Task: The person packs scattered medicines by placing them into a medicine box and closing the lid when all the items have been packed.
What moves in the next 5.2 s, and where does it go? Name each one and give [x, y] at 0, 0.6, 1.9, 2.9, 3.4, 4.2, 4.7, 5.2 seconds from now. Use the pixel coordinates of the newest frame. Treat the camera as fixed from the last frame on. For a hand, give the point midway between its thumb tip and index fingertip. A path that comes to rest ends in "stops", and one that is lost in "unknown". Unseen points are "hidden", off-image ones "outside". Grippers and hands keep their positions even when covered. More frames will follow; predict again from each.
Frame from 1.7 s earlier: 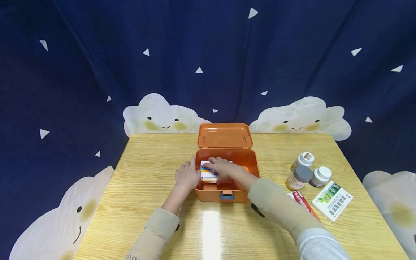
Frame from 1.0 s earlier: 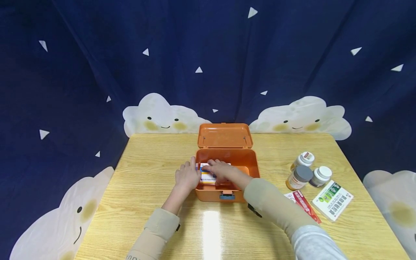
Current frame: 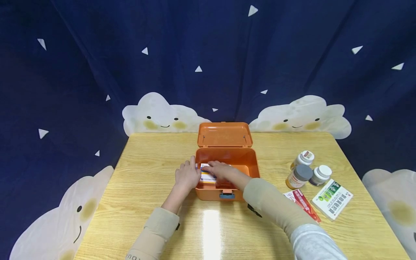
right hand: [210, 177] [211, 178] [213, 168] [230, 155] [247, 154] [269, 166] [281, 177] [290, 190]

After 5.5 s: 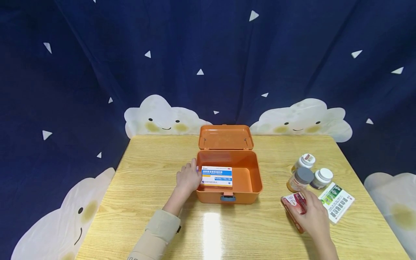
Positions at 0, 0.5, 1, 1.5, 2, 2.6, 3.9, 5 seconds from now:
red medicine carton: [300, 208] [300, 209] [299, 208] [299, 208] [299, 208] [297, 205] [280, 176] [249, 161]
right hand: [296, 197] [296, 202] [298, 205] [299, 205] [299, 205] [296, 202] [283, 176] [252, 161]

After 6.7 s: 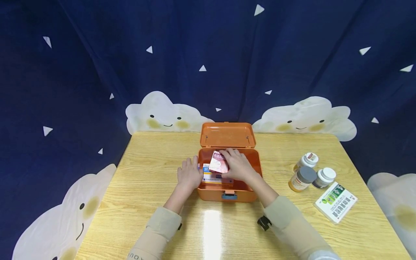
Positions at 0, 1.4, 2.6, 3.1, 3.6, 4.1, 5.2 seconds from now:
red medicine carton: [224, 164] [218, 171] stops
right hand: [222, 163] [215, 170] [215, 172] [215, 172] [215, 171] [219, 167] [249, 150]

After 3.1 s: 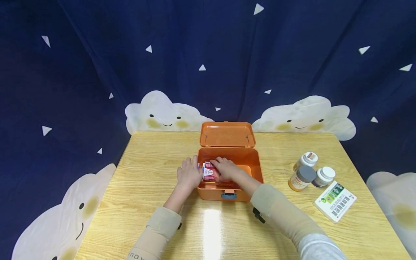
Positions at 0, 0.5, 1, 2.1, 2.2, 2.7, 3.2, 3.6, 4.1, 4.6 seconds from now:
right hand: [215, 171] [215, 170] [219, 166] [249, 150] [253, 149] [279, 145] [302, 149] [318, 155] [335, 164] [344, 177]

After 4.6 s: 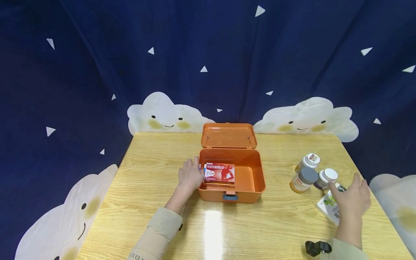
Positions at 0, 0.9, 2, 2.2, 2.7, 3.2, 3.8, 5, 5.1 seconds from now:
white and green medicine carton: [335, 204] [337, 202] [337, 202] [337, 202] [338, 202] [345, 200] [350, 189] [327, 169] [324, 168]
right hand: [346, 179] [345, 191] [342, 196] [342, 196] [344, 196] [351, 193] [355, 183] [329, 160] [325, 158]

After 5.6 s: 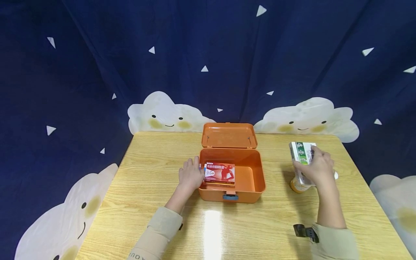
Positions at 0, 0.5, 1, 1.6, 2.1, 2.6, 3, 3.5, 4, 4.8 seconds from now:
white and green medicine carton: [306, 163] [283, 159] [265, 157] [248, 159] [236, 163] [228, 168] [223, 169] [220, 169] stops
right hand: [306, 154] [284, 151] [264, 150] [245, 155] [232, 162] [224, 167] [219, 170] [214, 171] stops

